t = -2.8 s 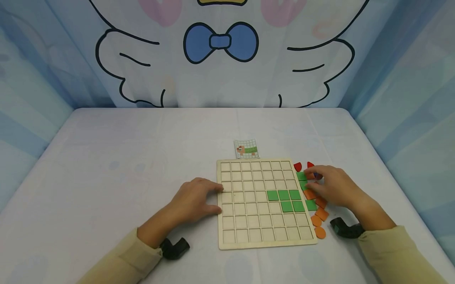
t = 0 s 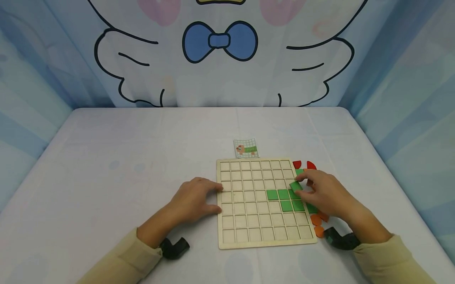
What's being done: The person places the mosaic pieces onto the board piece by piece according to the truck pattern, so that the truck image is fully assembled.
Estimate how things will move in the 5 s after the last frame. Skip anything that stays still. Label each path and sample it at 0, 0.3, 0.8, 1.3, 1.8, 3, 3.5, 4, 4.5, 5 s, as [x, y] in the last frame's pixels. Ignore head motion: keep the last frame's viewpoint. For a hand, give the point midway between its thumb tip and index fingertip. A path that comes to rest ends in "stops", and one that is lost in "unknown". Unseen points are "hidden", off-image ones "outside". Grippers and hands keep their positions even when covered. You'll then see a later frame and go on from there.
green square tile: [296, 187] [291, 190] [282, 196] [277, 201] [275, 204] stops
right hand: [295, 186] [290, 190] [282, 197] [279, 201] [276, 204] [285, 197] [304, 193] [312, 201] stops

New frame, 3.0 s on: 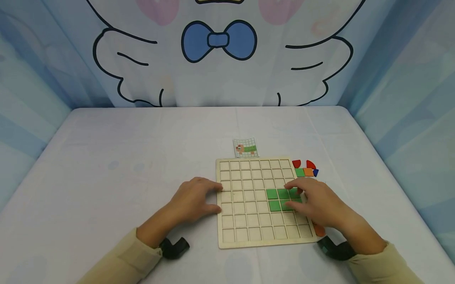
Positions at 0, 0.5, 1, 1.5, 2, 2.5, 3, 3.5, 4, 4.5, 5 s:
green square tile: [312, 207] [312, 207] [312, 207] [310, 202] [310, 200] [310, 199] [308, 197] [287, 201] [273, 204] [266, 204] [262, 206]
right hand: [285, 196] [304, 192] [312, 200] [311, 199] [310, 200] [310, 200] [309, 198] [288, 200] [275, 204] [268, 204] [265, 207]

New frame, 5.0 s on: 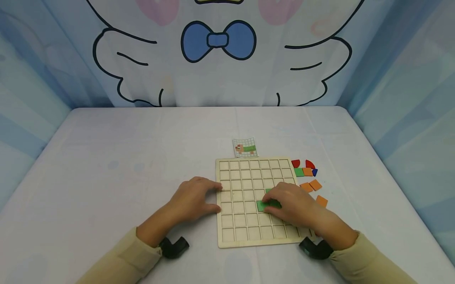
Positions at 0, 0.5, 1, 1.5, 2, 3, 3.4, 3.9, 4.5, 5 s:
green square tile: [299, 172] [299, 172] [299, 172] [299, 172] [299, 173] [299, 174] [299, 173] [301, 171] [292, 175] [281, 181]
right hand: [264, 206] [264, 207] [282, 185] [299, 175] [300, 175] [300, 174] [300, 174] [301, 172] [293, 175] [282, 181]

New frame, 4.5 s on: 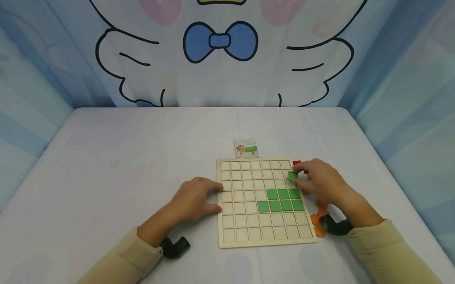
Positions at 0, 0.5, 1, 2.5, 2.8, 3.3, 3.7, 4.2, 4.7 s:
green square tile: [293, 176] [282, 182] [271, 187] [261, 194] stops
right hand: [294, 176] [283, 182] [272, 186] [262, 193] [262, 192] [276, 187] [296, 187] [313, 186] [315, 186]

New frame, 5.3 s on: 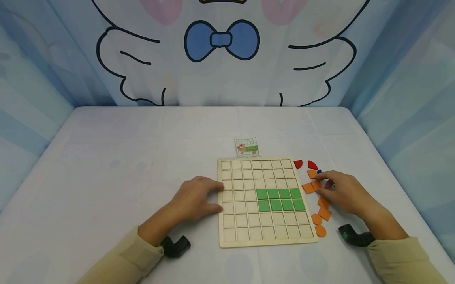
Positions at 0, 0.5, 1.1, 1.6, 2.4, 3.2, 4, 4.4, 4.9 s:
orange square tile: [317, 185] [316, 185] [316, 184] [307, 185] [280, 194] [262, 201] [252, 205] stops
right hand: [315, 185] [316, 186] [317, 185] [307, 185] [281, 193] [263, 200] [253, 203] stops

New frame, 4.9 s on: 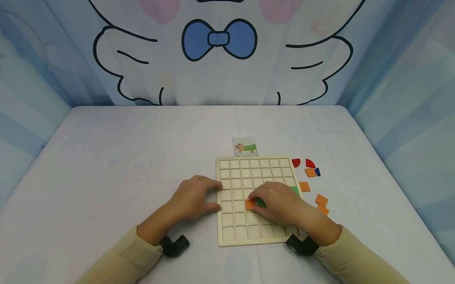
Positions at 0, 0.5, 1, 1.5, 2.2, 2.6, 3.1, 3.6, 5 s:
orange square tile: [321, 200] [321, 200] hidden hidden [322, 199] [320, 196] [316, 191] [291, 191] [250, 193]
right hand: [251, 203] [256, 199] [284, 186] [310, 189] [320, 196] [319, 196] [315, 193] [290, 190] [250, 191]

